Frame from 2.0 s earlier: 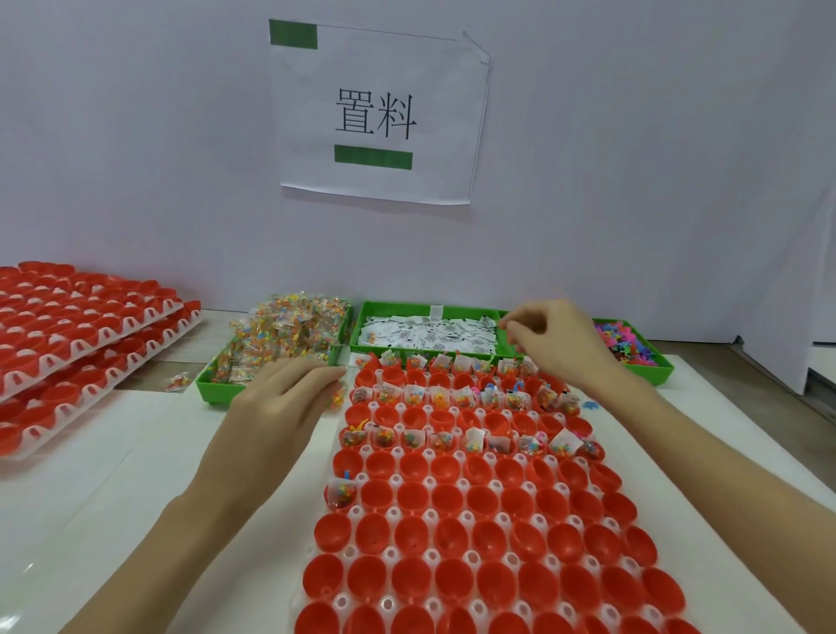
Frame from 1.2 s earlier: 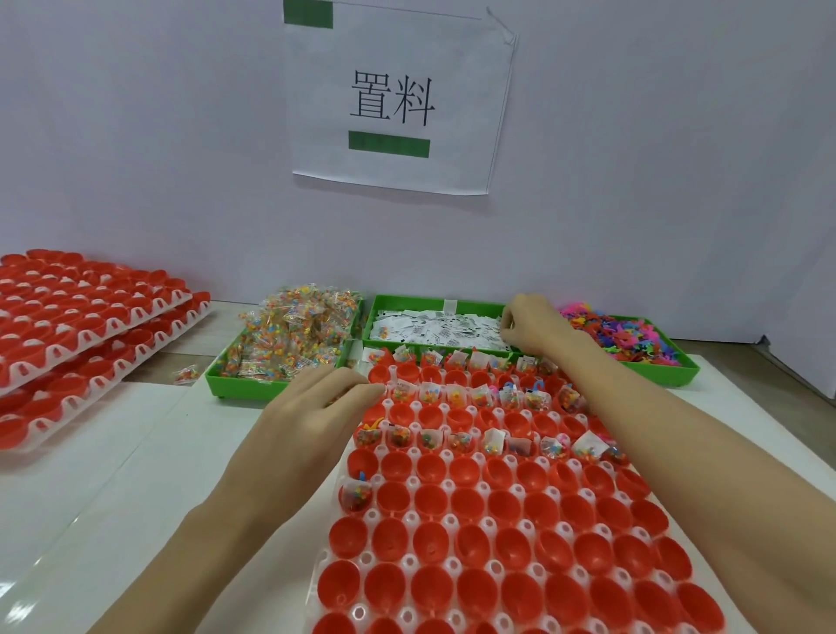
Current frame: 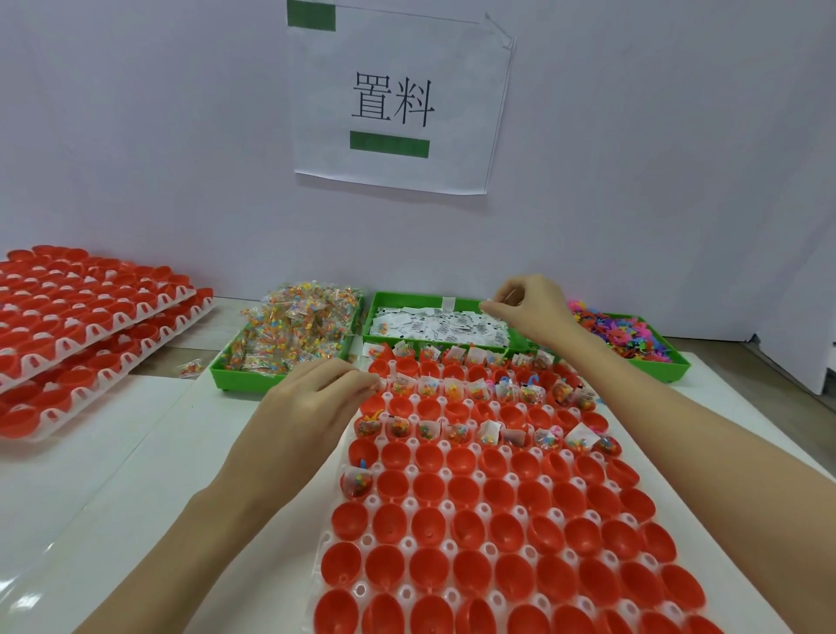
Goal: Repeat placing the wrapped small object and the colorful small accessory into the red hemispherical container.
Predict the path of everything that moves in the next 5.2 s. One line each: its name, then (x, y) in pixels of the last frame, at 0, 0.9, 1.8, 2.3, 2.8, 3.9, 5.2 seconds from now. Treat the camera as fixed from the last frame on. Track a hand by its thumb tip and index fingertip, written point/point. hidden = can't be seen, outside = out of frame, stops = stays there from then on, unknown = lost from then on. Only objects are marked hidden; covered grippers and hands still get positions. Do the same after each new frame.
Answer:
clear packet of colorful pieces: hidden (458, 448) (433, 424) (420, 415) (410, 411) (410, 449) (397, 489)
small white paper slip: (486, 306) (467, 440) (428, 411) (414, 404) (405, 398) (406, 438) hidden
left hand: (368, 390)/(371, 381) (453, 449)/(457, 409) (429, 424)/(424, 415) (416, 420)/(411, 407) (407, 412)/(402, 401) (406, 453)/(402, 434) (387, 482)/(401, 475)
right hand: (482, 304)/(496, 310) (484, 448)/(469, 441) (598, 323)/(585, 327) (585, 327)/(594, 327) (599, 321)/(598, 323) (419, 444)/(415, 433) (396, 472)/(401, 471)

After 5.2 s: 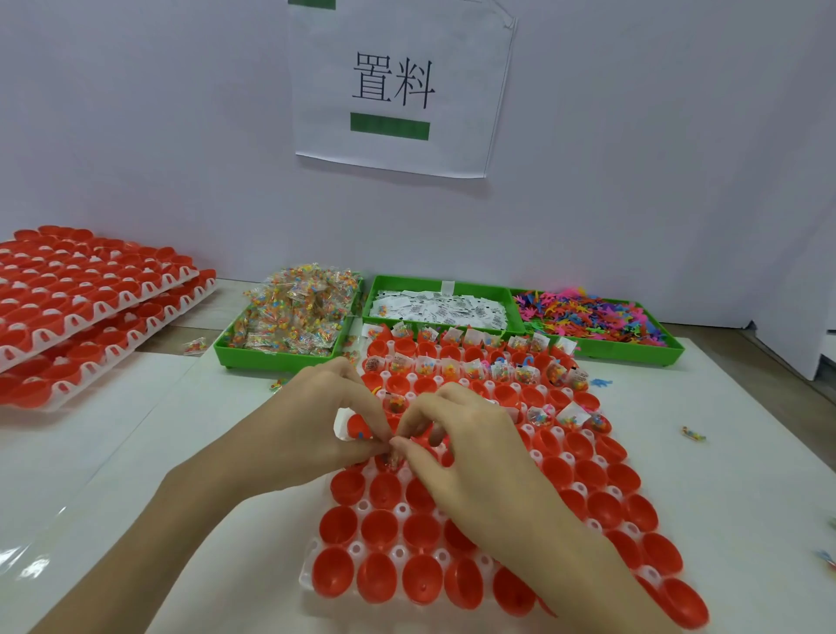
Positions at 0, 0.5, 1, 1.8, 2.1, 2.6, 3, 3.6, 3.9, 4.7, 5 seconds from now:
clear packet of colorful pieces: hidden hidden hidden hidden hidden hidden hidden hidden hidden (396, 356) (444, 411)
small white paper slip: hidden hidden hidden hidden hidden hidden hidden hidden hidden (484, 314) (458, 393)
left hand: (383, 453)/(396, 446) (382, 457)/(393, 453) (387, 454)/(394, 443) (292, 361)/(292, 356) (275, 351)/(293, 348) (281, 368)/(288, 356) (280, 370)/(289, 356) (285, 361)/(299, 353) (312, 338)/(313, 332) (386, 356)/(385, 344) (437, 406)/(436, 388)
right hand: (391, 442)/(396, 442) (381, 438)/(388, 468) (411, 421)/(413, 450) (466, 375)/(451, 410) (466, 375)/(451, 411) (497, 353)/(479, 384) (510, 357)/(491, 389) (516, 325)/(504, 323) (515, 304)/(509, 303) (491, 315)/(481, 305) (466, 389)/(464, 385)

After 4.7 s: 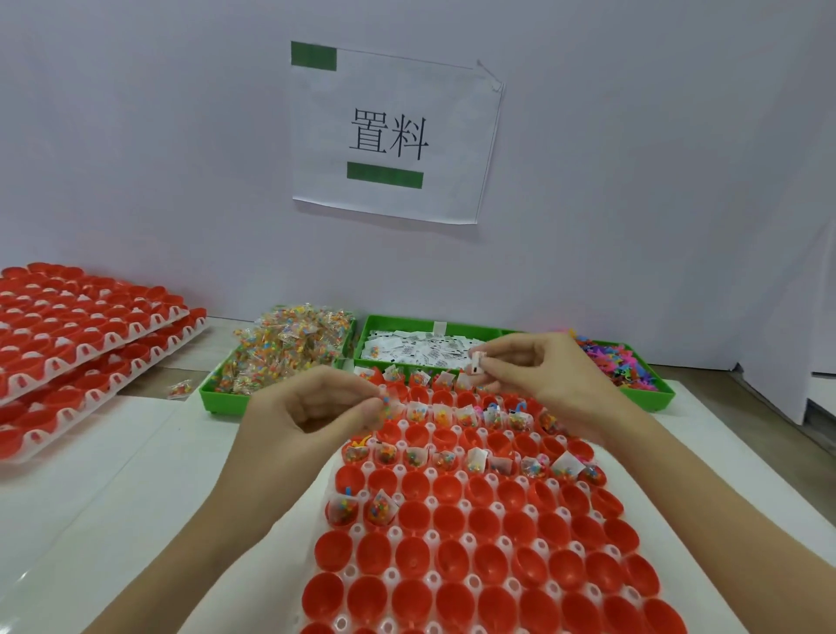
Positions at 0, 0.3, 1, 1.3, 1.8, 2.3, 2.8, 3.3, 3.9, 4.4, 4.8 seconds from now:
clear packet of colorful pieces: (388, 409) (437, 469) (442, 472) (432, 470) (422, 460) (422, 453) (409, 448) (395, 441) (390, 446) (421, 470) (418, 491)
small white paper slip: (477, 362) (450, 449) (448, 463) (437, 465) (428, 456) (427, 451) hidden hidden hidden hidden hidden
pink plastic accessory: hidden hidden hidden hidden hidden hidden hidden (535, 342) (466, 418) (426, 454) (424, 481)
left hand: (378, 409)/(376, 396) (429, 464)/(428, 444) (436, 472)/(433, 460) (426, 469)/(425, 459) (417, 461)/(419, 452) (411, 455)/(415, 444) (403, 448)/(403, 436) (386, 438)/(389, 430) (388, 440)/(388, 431) (416, 463)/(416, 449) (413, 498)/(413, 485)
right hand: (484, 363)/(473, 353) (459, 445)/(457, 441) (494, 441)/(478, 441) (557, 366)/(546, 367) (523, 367)/(528, 366) (557, 362)/(550, 361) (527, 357)/(520, 359) (535, 352)/(542, 352) (461, 432)/(452, 395) (437, 465)/(416, 437) (426, 497)/(426, 485)

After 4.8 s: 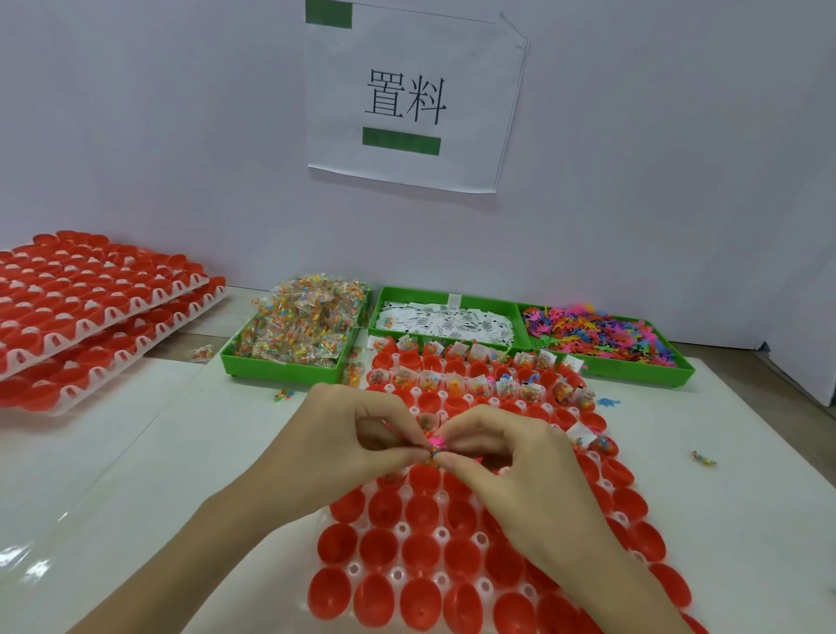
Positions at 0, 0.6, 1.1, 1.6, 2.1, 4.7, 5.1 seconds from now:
clear packet of colorful pieces: (428, 451) (427, 474) (425, 482) (426, 483) (426, 475) stops
small white paper slip: hidden hidden hidden hidden hidden (496, 319) (502, 338)
pink plastic accessory: (435, 442) (431, 461) (429, 470) stops
left hand: (424, 458)/(424, 446) (419, 478)/(423, 466) (413, 485)/(426, 478) (418, 483)/(430, 472) (418, 419)/(421, 421) (397, 388)/(406, 384) (414, 411)/(408, 397)
right hand: (437, 458)/(437, 446) (433, 472)/(431, 468) (429, 472)/(426, 474) (427, 472)/(423, 471) (457, 429)/(450, 448) (509, 324)/(504, 327) (504, 350)/(507, 349)

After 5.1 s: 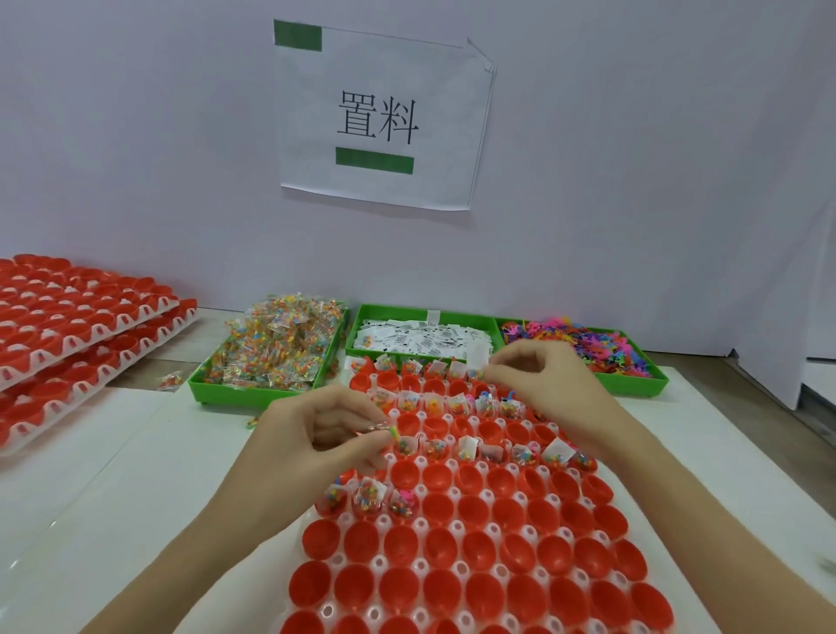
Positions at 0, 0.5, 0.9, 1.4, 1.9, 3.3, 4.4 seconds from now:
clear packet of colorful pieces: (388, 433) (420, 466) (420, 458) (411, 444) (390, 418) (413, 447) (441, 494)
small white paper slip: (478, 357) (418, 463) (412, 460) (410, 447) (386, 425) (409, 455) (438, 504)
small orange-red plastic accessory: hidden hidden hidden hidden hidden (477, 404) (446, 489)
left hand: (388, 439)/(382, 423) (420, 472)/(414, 441) (421, 457)/(419, 434) (405, 449)/(403, 444) (389, 421)/(390, 388) (416, 453)/(413, 432) (439, 500)/(448, 481)
right hand: (481, 369)/(483, 368) (427, 486)/(432, 490) (423, 474)/(419, 477) (421, 465)/(417, 472) (541, 362)/(527, 362) (485, 402)/(482, 395) (448, 499)/(433, 483)

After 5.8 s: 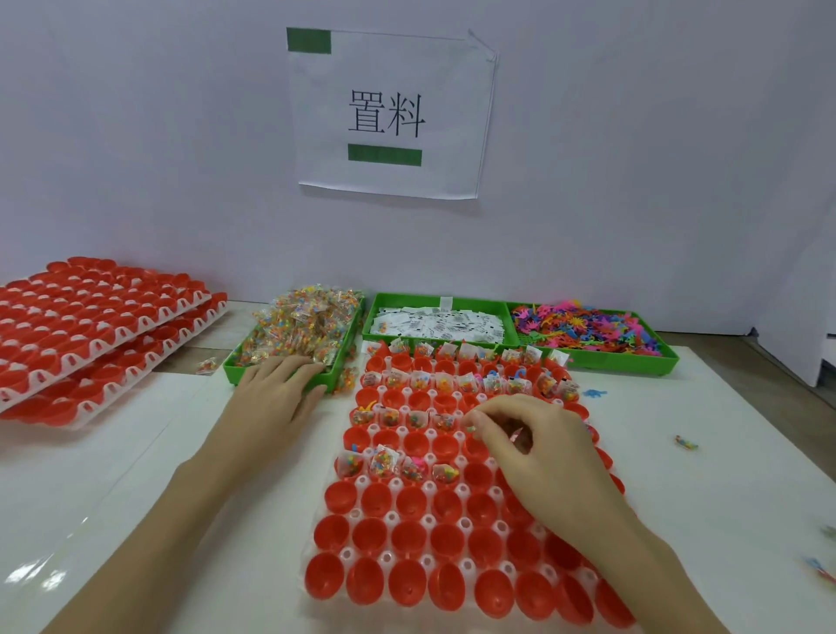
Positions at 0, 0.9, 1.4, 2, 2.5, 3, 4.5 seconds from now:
clear packet of colorful pieces: hidden (331, 353) (348, 377) (342, 377) (344, 375) (424, 407) (400, 404)
small white paper slip: hidden hidden hidden hidden (480, 308) (439, 401) (397, 397)
left hand: (331, 384)/(316, 379) (323, 364)/(333, 340) (331, 373)/(342, 361) (321, 373)/(334, 360) (331, 370)/(338, 358) (417, 415)/(412, 403) (398, 411)/(391, 406)
right hand: (474, 415)/(465, 429) (500, 367)/(484, 367) (451, 327)/(450, 327) (450, 328)/(453, 327) (473, 308)/(483, 308) (438, 409)/(432, 409) (550, 319)/(544, 325)

